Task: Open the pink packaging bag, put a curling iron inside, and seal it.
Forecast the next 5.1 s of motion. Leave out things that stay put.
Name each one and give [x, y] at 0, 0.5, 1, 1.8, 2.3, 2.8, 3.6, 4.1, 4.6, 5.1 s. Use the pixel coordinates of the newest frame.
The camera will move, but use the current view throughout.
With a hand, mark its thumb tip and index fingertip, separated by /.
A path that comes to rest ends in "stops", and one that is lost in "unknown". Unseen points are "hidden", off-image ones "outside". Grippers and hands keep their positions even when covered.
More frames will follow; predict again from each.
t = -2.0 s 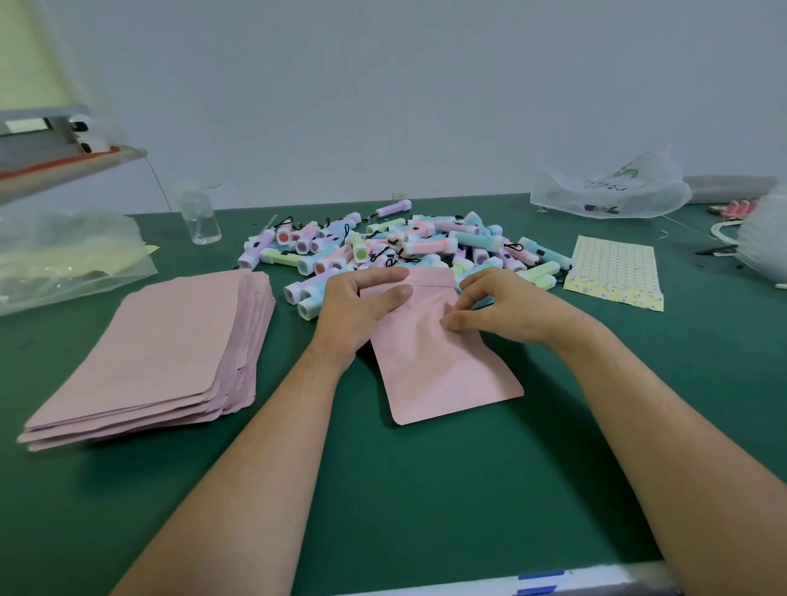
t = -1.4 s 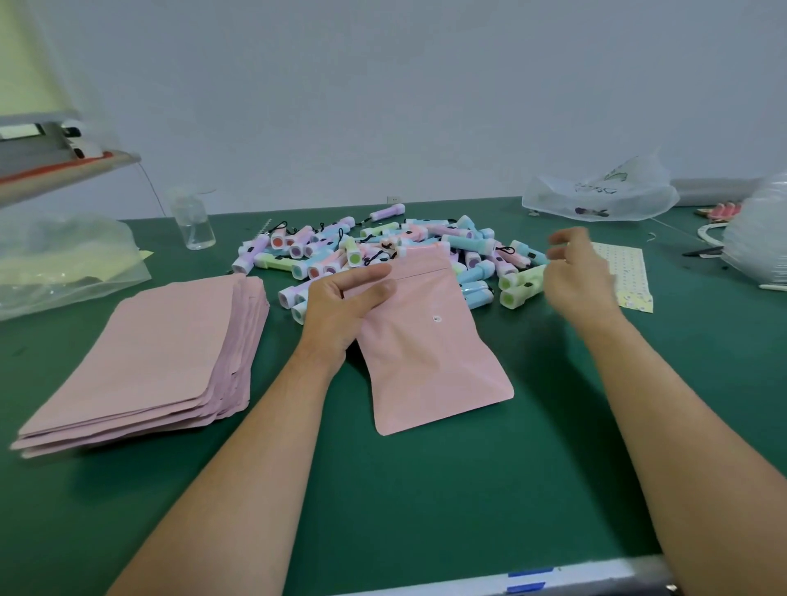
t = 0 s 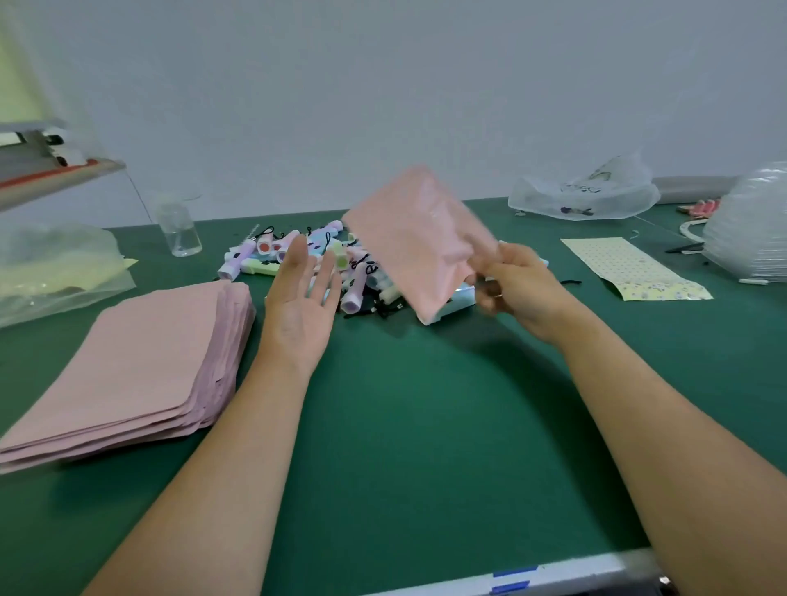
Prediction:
pink packaging bag: [421, 242] [599, 200] [576, 235] [581, 239] stops
pink packaging bag: [129, 361] [129, 361] [129, 361] [97, 370] [413, 202] [437, 230] [456, 222] [433, 207] [409, 215] [401, 231]
left hand: [307, 246]/[310, 242] [330, 254]/[336, 247] [341, 262]/[341, 257] [206, 280]/[214, 268] [422, 257]/[437, 257] [418, 285]/[418, 248] [424, 281]/[441, 289] [412, 287]/[428, 279] [427, 287]/[420, 287] [355, 278]/[346, 227]
right hand: [472, 262]/[456, 250] [596, 235]/[598, 220] [579, 254]/[616, 226] [407, 283]/[398, 253] [488, 200]/[435, 223] [454, 236]/[452, 263] [412, 253]/[428, 275] [401, 269]/[419, 282] [424, 265]/[444, 264] [449, 268]/[458, 272]

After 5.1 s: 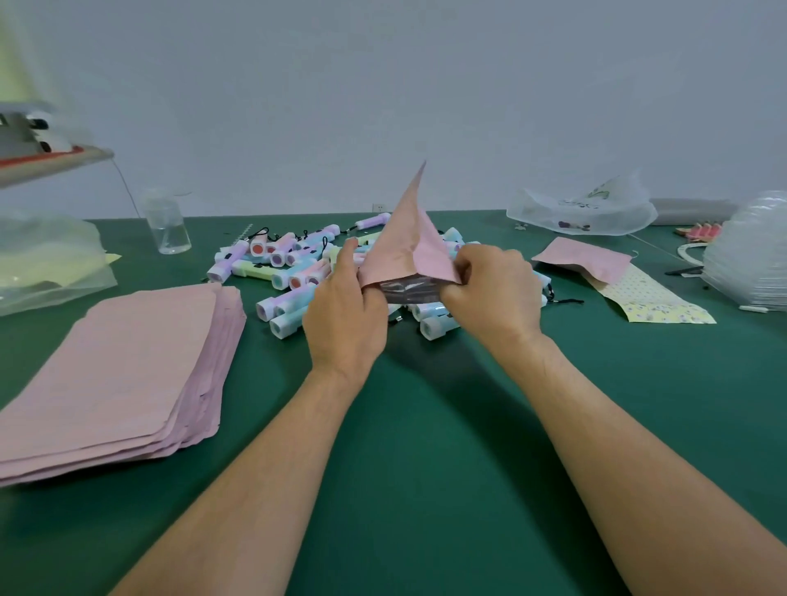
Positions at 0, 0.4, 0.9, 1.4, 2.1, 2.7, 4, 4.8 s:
pink packaging bag: [408, 243] [408, 247] [398, 232] [365, 211] [408, 202] [343, 245] hidden [367, 287]
left hand: [354, 288]/[347, 234] [372, 296]/[358, 227] [370, 274]/[371, 264] [384, 299]/[394, 304] [419, 297]/[408, 248] [334, 237]/[400, 245] unknown
right hand: [454, 282]/[463, 287] [457, 281]/[451, 281] [438, 268]/[440, 268] [420, 277]/[413, 314] [437, 254]/[422, 247] [390, 306]/[357, 269] unknown

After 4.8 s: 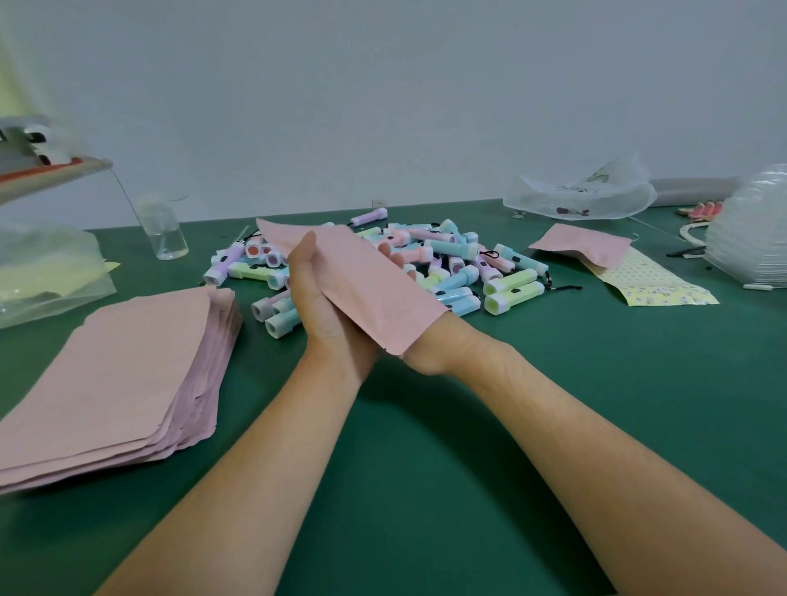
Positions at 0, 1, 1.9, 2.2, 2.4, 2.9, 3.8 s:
pink packaging bag: [359, 283] [310, 277] [315, 283] [317, 284] [311, 280] [307, 277] [369, 266]
light blue mini curling iron: [461, 306] [441, 312] [515, 222] [489, 229] [480, 220] [385, 228] hidden
left hand: [329, 235]/[367, 234] [257, 258]/[309, 245] [249, 263]/[306, 253] [250, 263]/[304, 254] [248, 265]/[304, 251] [256, 266]/[317, 254] [302, 241]/[366, 242]
right hand: [378, 331]/[363, 324] [453, 313]/[437, 302] [514, 201]/[507, 207] [516, 195]/[471, 215] [483, 201]/[468, 196] [391, 222]/[412, 222] [430, 271]/[431, 283]

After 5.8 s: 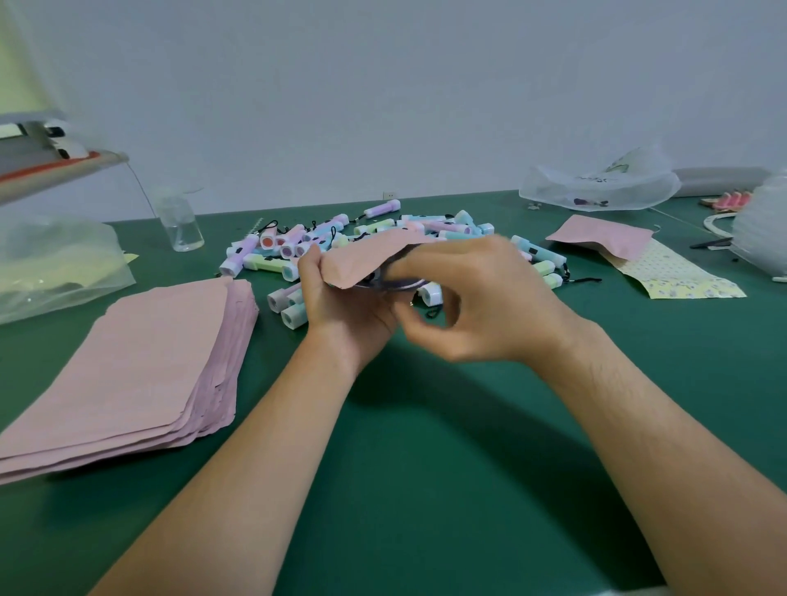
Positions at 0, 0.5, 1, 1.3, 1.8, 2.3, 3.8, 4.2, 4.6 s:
pink packaging bag: [366, 257] [384, 242] [465, 251] [427, 343] [424, 362] [422, 375] [425, 379] [415, 377] [428, 368]
left hand: [332, 252]/[382, 240] [363, 238]/[426, 252] [334, 228]/[371, 258] [352, 228]/[403, 261] [387, 271]/[395, 271] [411, 299]/[404, 277] [424, 299]/[405, 271] [415, 301]/[389, 271] [415, 297]/[388, 274]
right hand: [431, 300]/[389, 308] [464, 218]/[463, 221] [533, 164]/[522, 172] [454, 256]/[450, 270] [438, 274]/[452, 296] [424, 290]/[436, 305] [427, 298]/[437, 309] [441, 276]/[465, 303] [619, 265]/[648, 255]

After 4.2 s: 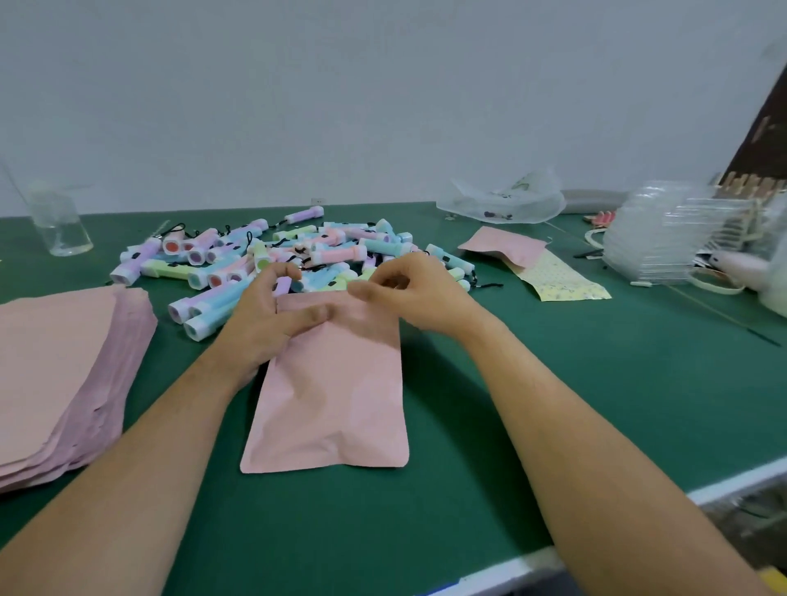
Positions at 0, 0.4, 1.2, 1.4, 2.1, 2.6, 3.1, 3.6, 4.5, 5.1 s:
pink packaging bag: [504, 246] [504, 246] [481, 223] [440, 231] stops
pink packaging bag: [332, 383] [348, 374] [368, 360] [369, 361] [360, 356] [361, 357] [362, 357] [359, 353] [354, 349] [323, 286]
yellow sticker sheet: [561, 279] [561, 279] [561, 279] [561, 279] [540, 266] [533, 262] [530, 261] [539, 266] stops
left hand: [332, 307]/[306, 277] [332, 303]/[306, 280] [339, 293]/[318, 277] [341, 295]/[322, 278] [334, 294]/[318, 282] [331, 293]/[320, 283] [334, 293]/[322, 282] [323, 282]/[312, 272] [321, 283]/[312, 273] [280, 244]/[272, 255]
right hand: [356, 282]/[381, 308] [517, 271]/[540, 263] [510, 247]/[506, 251] [497, 252]/[491, 246] [580, 278]/[577, 259] [545, 286]/[549, 270] [548, 283]/[557, 265] [364, 289]/[375, 264] [360, 323]/[369, 297] [369, 310]/[370, 304]

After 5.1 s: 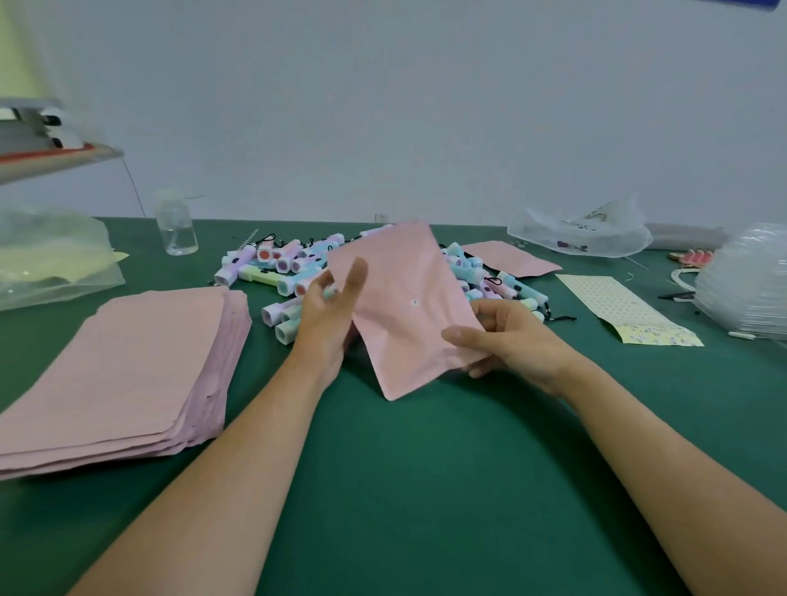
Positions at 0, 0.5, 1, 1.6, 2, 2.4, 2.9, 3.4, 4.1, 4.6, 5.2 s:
pink packaging bag: [408, 307] [394, 257] [393, 254] [541, 234] [522, 253] stops
pink packaging bag: [125, 365] [125, 365] [125, 365] [125, 365] [125, 365] [125, 365] [91, 374] [229, 169] [384, 324] [354, 297] [390, 268]
light blue mini curling iron: hidden hidden hidden [443, 317] [443, 317] [443, 317] [445, 319] [465, 252] [509, 269] [434, 327] [432, 328]
left hand: [371, 263]/[354, 271] [416, 304]/[406, 307] [414, 304]/[401, 288] [423, 305]/[417, 304] [405, 279]/[409, 297] [351, 250]/[371, 276] [216, 321]/[195, 299] [203, 173]/[215, 168] [318, 280]/[328, 274] [285, 283]/[296, 280] [329, 260]/[264, 258]
right hand: [446, 333]/[445, 327] [449, 311]/[439, 320] [429, 303]/[423, 314] [566, 244]/[569, 243] [557, 253]/[588, 258] [457, 285]/[470, 259] [467, 316]/[456, 304] [479, 266]/[476, 280] [491, 268]/[493, 279] [415, 347]/[414, 313] [441, 270]/[444, 302]

